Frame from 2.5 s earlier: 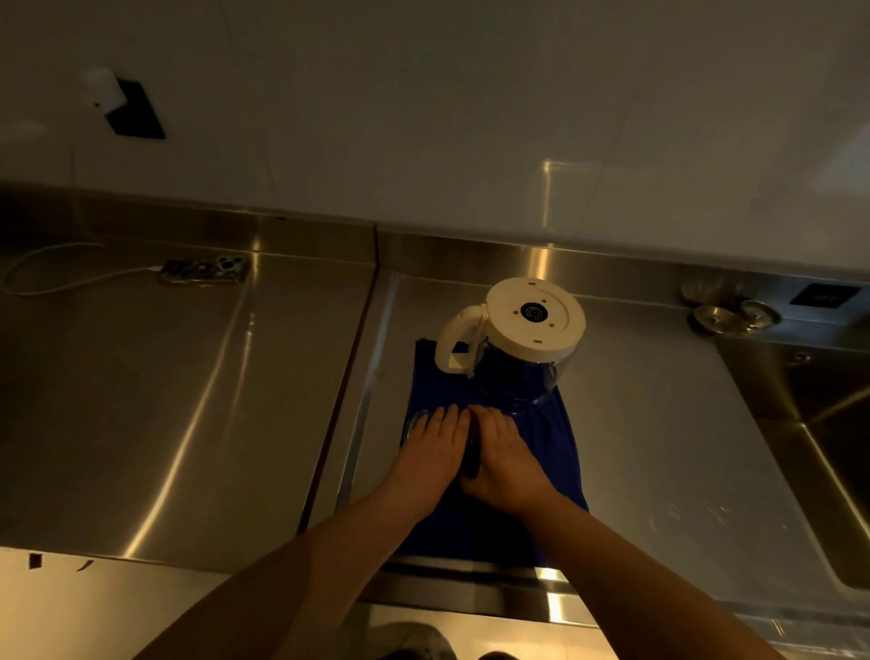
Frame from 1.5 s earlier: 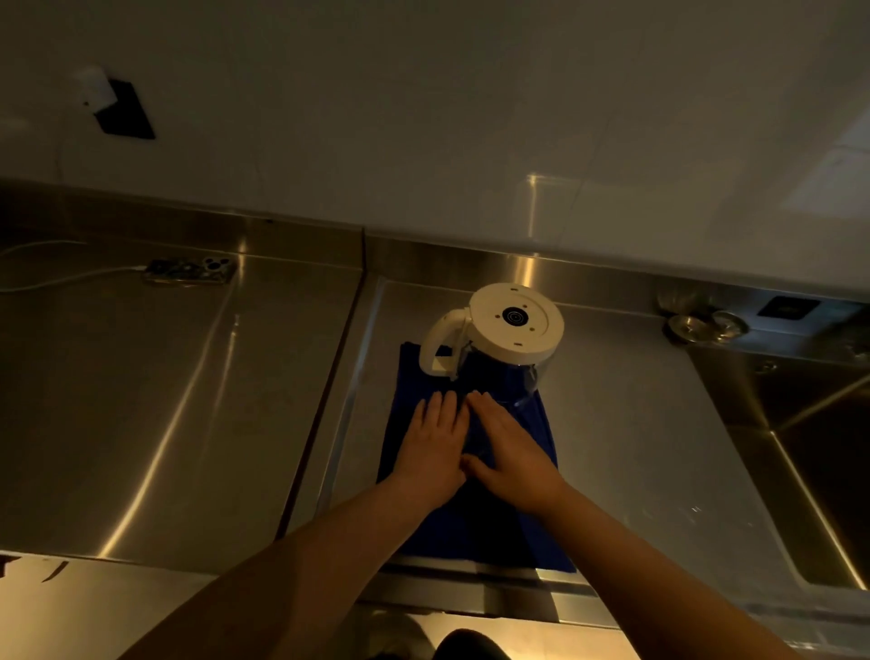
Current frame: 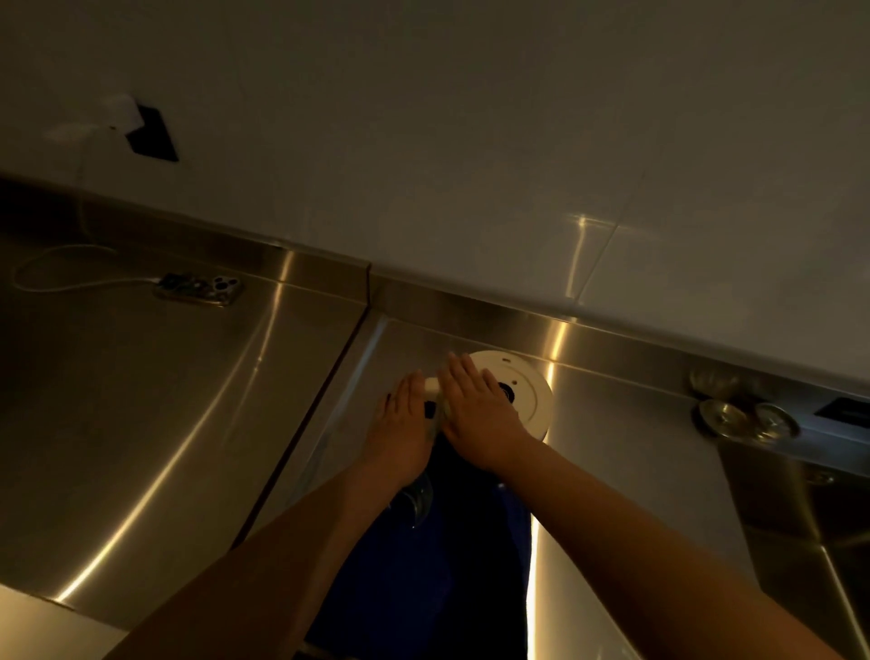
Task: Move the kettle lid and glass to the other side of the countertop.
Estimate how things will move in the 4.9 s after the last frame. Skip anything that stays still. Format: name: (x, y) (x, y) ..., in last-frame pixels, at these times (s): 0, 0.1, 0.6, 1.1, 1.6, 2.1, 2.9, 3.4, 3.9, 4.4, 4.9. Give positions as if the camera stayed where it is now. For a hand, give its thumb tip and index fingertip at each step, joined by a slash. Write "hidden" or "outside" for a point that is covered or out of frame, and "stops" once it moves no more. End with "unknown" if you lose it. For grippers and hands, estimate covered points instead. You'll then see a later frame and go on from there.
glass kettle with cream handle: (500, 408) (500, 408) (501, 410) (495, 390) (472, 419) (475, 421) (470, 411) (459, 413) (459, 416) (477, 422) (482, 424)
left hand: (429, 425)/(415, 365) (425, 423)/(413, 367) (428, 411)/(418, 364) (472, 375)/(485, 333) (459, 406)/(496, 370) (468, 409)/(487, 348) (499, 390)/(513, 335) (501, 425)/(525, 373) (506, 421)/(480, 361) (516, 473)/(509, 402) (446, 508)/(411, 427)
right hand: (440, 410)/(442, 359) (438, 402)/(437, 358) (446, 411)/(445, 364) (513, 374)/(514, 353) (511, 410)/(515, 388) (495, 439)/(492, 377) (509, 398)/(524, 342) (521, 431)/(530, 378) (511, 472)/(494, 395) (518, 506)/(507, 469) (494, 482)/(492, 461)

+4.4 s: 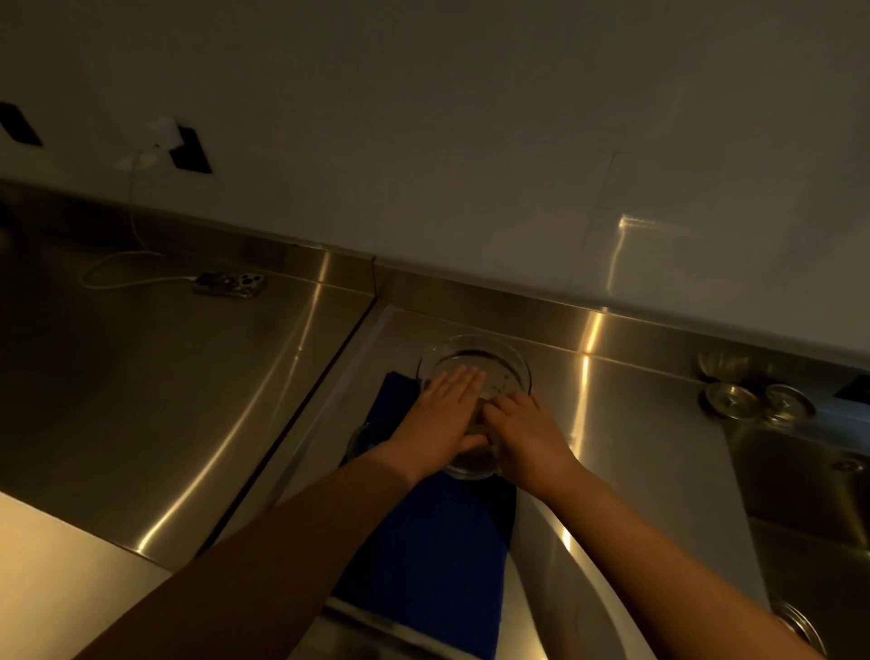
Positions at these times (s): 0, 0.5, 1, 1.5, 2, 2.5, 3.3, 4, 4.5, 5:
glass kettle with cream handle: (473, 401) (476, 403) (479, 403) (334, 399) (94, 415) outside outside outside outside outside
clear drinking glass: (364, 444) (372, 445) (379, 446) (190, 447) outside outside outside outside outside outside
left hand: (488, 430)/(483, 364) (425, 465)/(395, 390) (408, 471)/(387, 403) (228, 451)/(214, 403) outside outside outside outside outside outside
right hand: (493, 465)/(482, 428) (467, 439)/(468, 421) (463, 437)/(458, 428) (281, 435)/(278, 427) outside outside outside outside outside outside

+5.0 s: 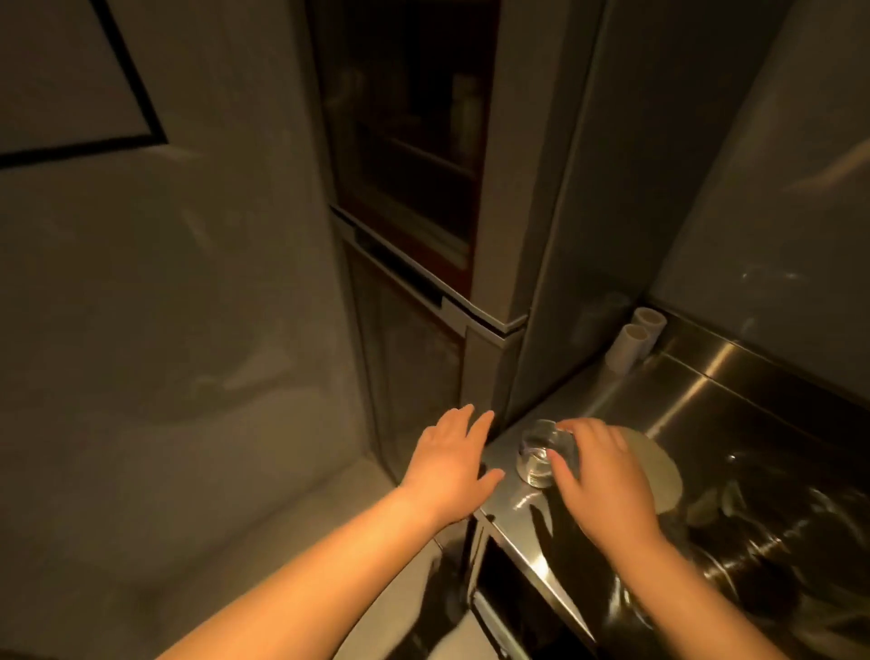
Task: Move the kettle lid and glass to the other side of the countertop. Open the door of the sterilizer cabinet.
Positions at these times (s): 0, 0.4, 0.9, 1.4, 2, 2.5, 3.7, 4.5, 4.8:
lower sterilizer cabinet door: (415, 367) (415, 367) (415, 367) (400, 371) (393, 368) (365, 382) (289, 467) (294, 518) (305, 483)
left hand: (502, 463)/(489, 401) (397, 349)/(397, 305) (385, 288)/(394, 258) (376, 288)/(395, 260) (378, 283)/(394, 259) (339, 318)/(353, 281) (294, 388)/(342, 364) (362, 404)/(420, 392) (379, 390)/(442, 385)
right hand: (549, 455)/(554, 430) (415, 352)/(423, 335) (392, 302)/(403, 281) (389, 321)/(408, 282) (385, 298)/(403, 273) (365, 324)/(371, 294) (316, 373)/(353, 357) (325, 414)/(363, 385) (343, 395)/(376, 368)

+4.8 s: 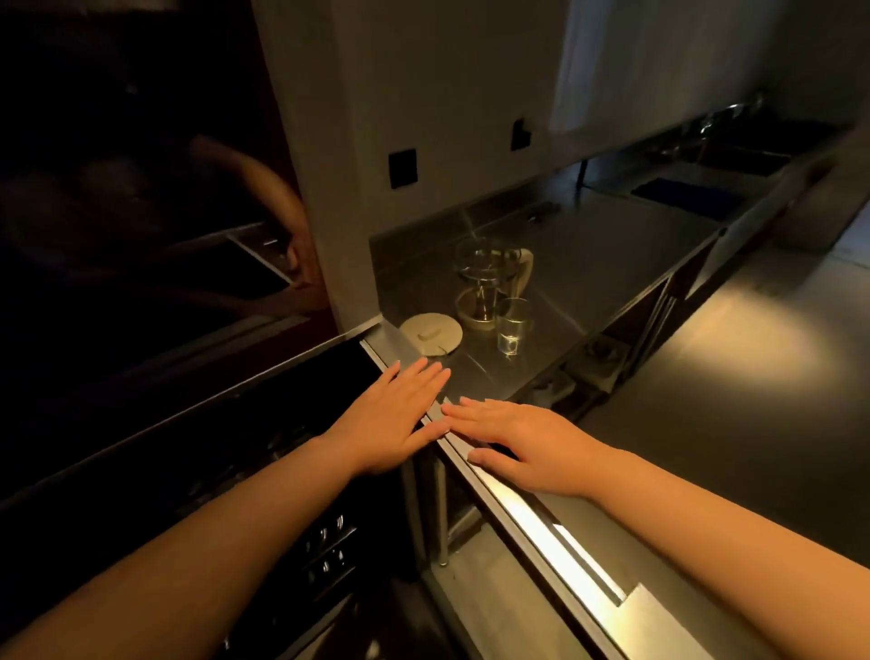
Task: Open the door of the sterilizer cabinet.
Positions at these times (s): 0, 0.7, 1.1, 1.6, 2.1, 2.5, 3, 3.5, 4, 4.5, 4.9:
lower sterilizer cabinet door: (503, 565) (505, 577) (490, 504) stops
left hand: (453, 418)/(450, 361) (450, 403)/(470, 359) (464, 321)/(464, 301) (463, 319)/(458, 297) (437, 340)/(431, 320) (435, 342)/(436, 318) (444, 329)/(444, 312) stops
right hand: (465, 450)/(435, 413) (452, 413)/(432, 382) (469, 345)/(458, 316) (485, 284)/(481, 261) (476, 273)/(473, 257) (479, 275)/(471, 270) (473, 281)/(469, 270) (476, 265)/(486, 274) (488, 264)/(497, 272) (489, 276)/(488, 270) (487, 274)/(489, 273)

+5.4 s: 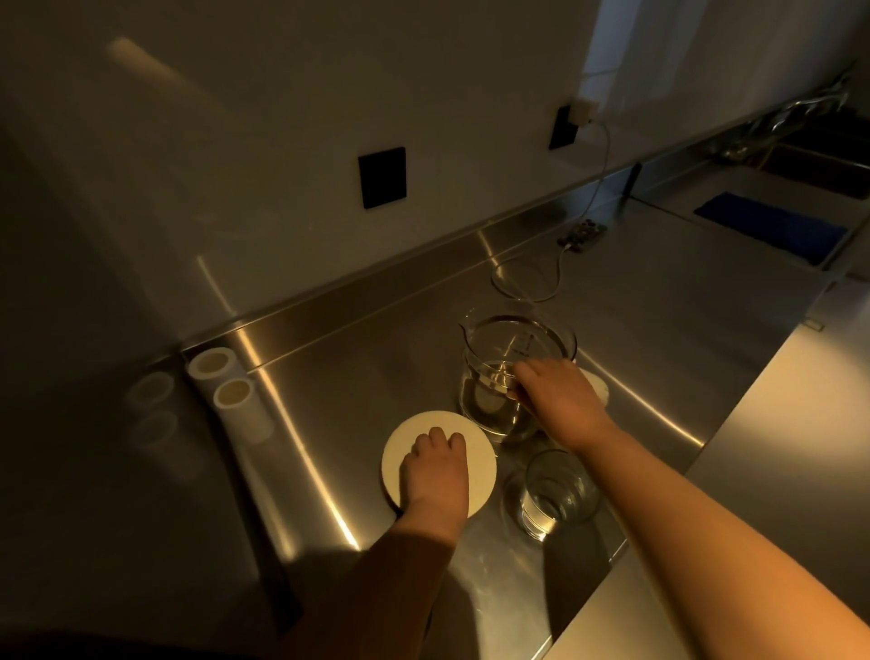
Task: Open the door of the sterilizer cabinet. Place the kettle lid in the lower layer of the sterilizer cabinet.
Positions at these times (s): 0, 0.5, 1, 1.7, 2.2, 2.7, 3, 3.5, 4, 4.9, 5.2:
glass kettle with cream handle: (514, 367) (518, 371) (580, 315) outside hidden hidden hidden hidden hidden outside outside
round cream kettle lid: (439, 465) (439, 471) (434, 435) hidden hidden hidden hidden hidden hidden hidden hidden
left hand: (448, 489)/(448, 432) (449, 497)/(451, 439) (450, 443)/(448, 388) outside/(667, 530) unknown
right hand: (514, 396)/(512, 386) (523, 402)/(519, 396) (587, 374)/(582, 353) outside unknown

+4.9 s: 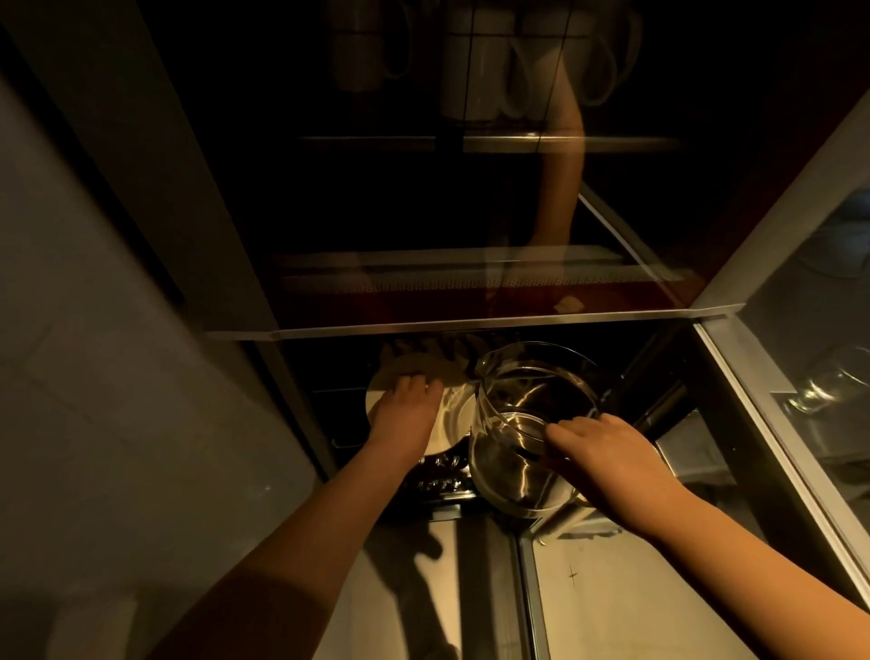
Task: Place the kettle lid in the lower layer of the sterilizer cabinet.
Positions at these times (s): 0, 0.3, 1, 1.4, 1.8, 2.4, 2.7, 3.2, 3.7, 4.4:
glass kettle with cream handle: (536, 427) (530, 417) (532, 416) (534, 416) (526, 420) (530, 429) (532, 436) (533, 440) (531, 439) (534, 473)
round cream kettle lid: (420, 404) (413, 388) (414, 376) (414, 371) (408, 362) stops
left hand: (410, 430)/(433, 379) (423, 411)/(424, 378) (428, 368)/(414, 368) (450, 399)/(431, 386) (421, 424)/(434, 375) (427, 444)/(429, 394) (431, 439)/(430, 390) (431, 421)/(420, 388) (452, 413)/(444, 363) (559, 516)/(527, 481)
right hand: (556, 481)/(542, 454) (547, 469)/(537, 444) (549, 466)/(541, 442) (553, 466)/(542, 442) (550, 474)/(536, 446) (546, 473)/(537, 453) (553, 485)/(540, 459) (558, 493)/(543, 464) (553, 480)/(544, 463) (557, 514)/(556, 500)

